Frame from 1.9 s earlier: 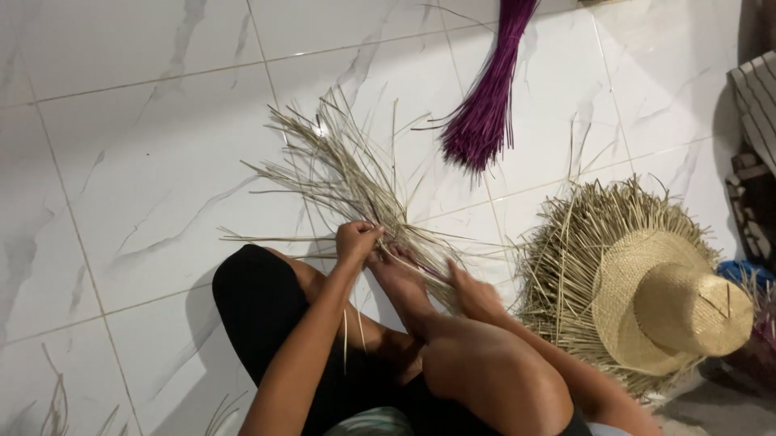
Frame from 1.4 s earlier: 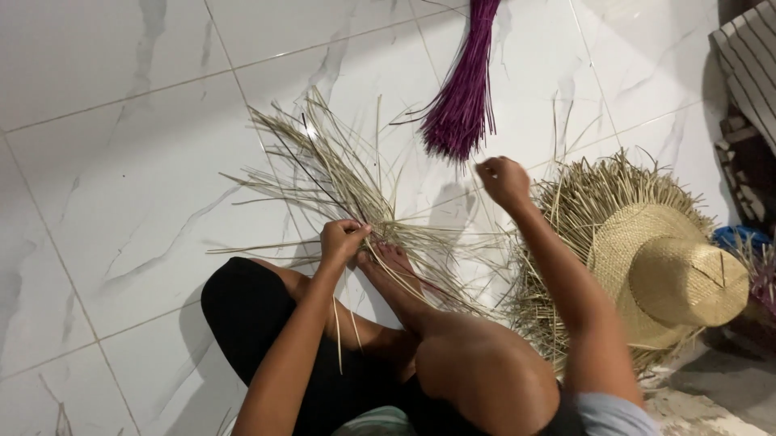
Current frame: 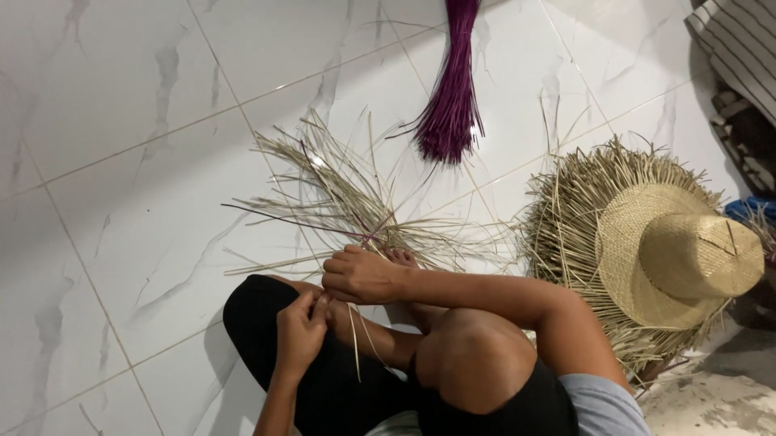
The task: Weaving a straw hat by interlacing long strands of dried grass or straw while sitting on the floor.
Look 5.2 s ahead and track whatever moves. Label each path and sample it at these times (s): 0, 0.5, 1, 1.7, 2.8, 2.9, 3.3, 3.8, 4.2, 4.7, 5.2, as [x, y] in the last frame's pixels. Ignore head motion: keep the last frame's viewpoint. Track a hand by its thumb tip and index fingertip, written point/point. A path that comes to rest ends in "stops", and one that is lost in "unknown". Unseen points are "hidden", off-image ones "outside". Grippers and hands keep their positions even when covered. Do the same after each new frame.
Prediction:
single purple straw strand: [378, 229] [332, 234] [224, 211] [338, 208] [392, 206] [388, 208] [361, 211] [367, 244] [367, 246] [372, 247] [374, 246]
left hand: [326, 300]/[328, 304] [198, 336]/[207, 325] [261, 274]/[263, 280] [255, 299]/[263, 296] [358, 244]/[359, 241] [339, 252]/[341, 250] [287, 261]/[291, 257] [354, 255]/[347, 248] [369, 255]/[364, 254] stops
right hand: [330, 290]/[335, 283] [439, 173]/[438, 176] [402, 189]/[393, 187] [386, 159]/[385, 163] [436, 160]/[437, 154] [457, 144]/[458, 140] [445, 168]/[434, 156] [372, 248]/[374, 244] [368, 249]/[372, 243] [366, 240]/[373, 237] [368, 247]/[372, 242]

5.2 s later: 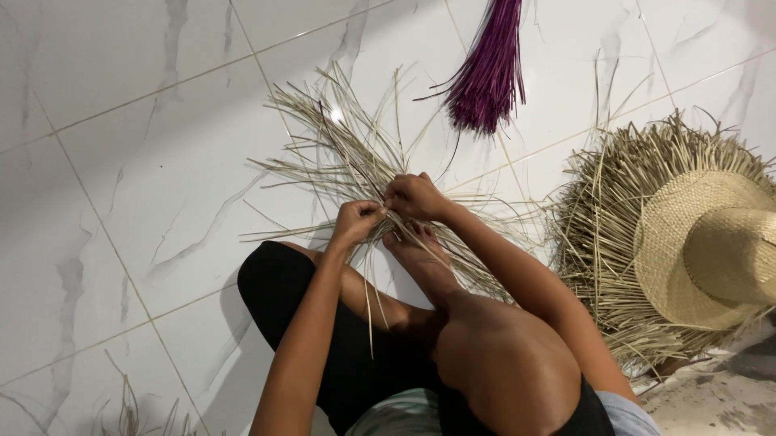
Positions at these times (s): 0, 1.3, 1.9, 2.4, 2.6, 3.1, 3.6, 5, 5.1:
right hand: [386, 207]/[390, 202] [401, 214]/[402, 214] [389, 200]/[388, 203] [399, 216]/[405, 213] [394, 234]/[396, 230] [385, 231]/[380, 224] [399, 206]/[401, 208] [399, 204]/[408, 202] [398, 205]/[408, 202]

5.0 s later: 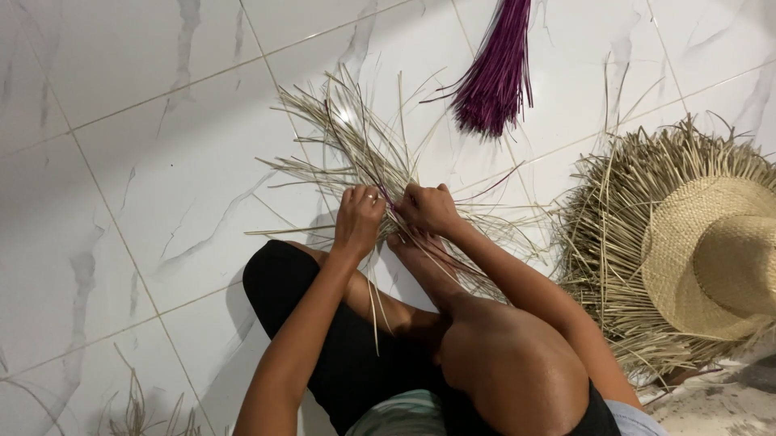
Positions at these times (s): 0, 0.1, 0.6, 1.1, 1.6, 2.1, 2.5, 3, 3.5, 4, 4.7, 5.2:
partly woven straw hat piece with loose strands: [389, 193] [389, 194] [384, 196] [379, 195] [378, 189] [373, 188] [377, 186] stops
single purple straw strand: [403, 206] [402, 207] [398, 209] [394, 204] [396, 199] [389, 198] [396, 201] [393, 200] [397, 200] [396, 199] [382, 183] [386, 183]
right hand: [401, 205]/[410, 203] [400, 206]/[410, 203] [397, 205]/[406, 203] [390, 207]/[392, 200] [384, 206]/[385, 203] [379, 201]/[386, 194] [392, 206]/[395, 203] [384, 194]/[386, 197] [392, 199]/[396, 195] [389, 206]/[395, 202] [391, 193]/[392, 200] [395, 179]/[399, 184]

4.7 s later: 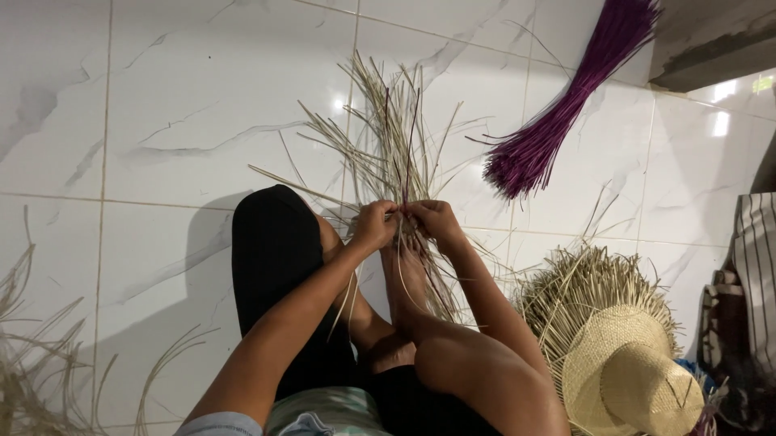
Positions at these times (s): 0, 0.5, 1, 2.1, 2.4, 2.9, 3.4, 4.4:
partly woven straw hat piece with loose strands: [399, 194] [402, 197] [401, 199] [396, 197] [397, 198] [401, 202] [404, 207] [408, 210]
single purple straw strand: [406, 194] [408, 195] [403, 194] [406, 168] [408, 169] [407, 199] [406, 192] [404, 198]
left hand: [399, 214]/[398, 214] [399, 214]/[397, 212] [405, 215]/[398, 215] [389, 217]/[385, 218] [390, 217]/[387, 217] [403, 219]/[396, 219] [403, 220]/[394, 221] [392, 207]/[386, 199]
right hand: [413, 206]/[408, 213] [424, 196]/[420, 201] [405, 243]/[411, 239] [392, 215]/[404, 208] [395, 211]/[403, 205] [407, 195]/[415, 196] [516, 189]/[519, 188] [529, 188]/[531, 188]

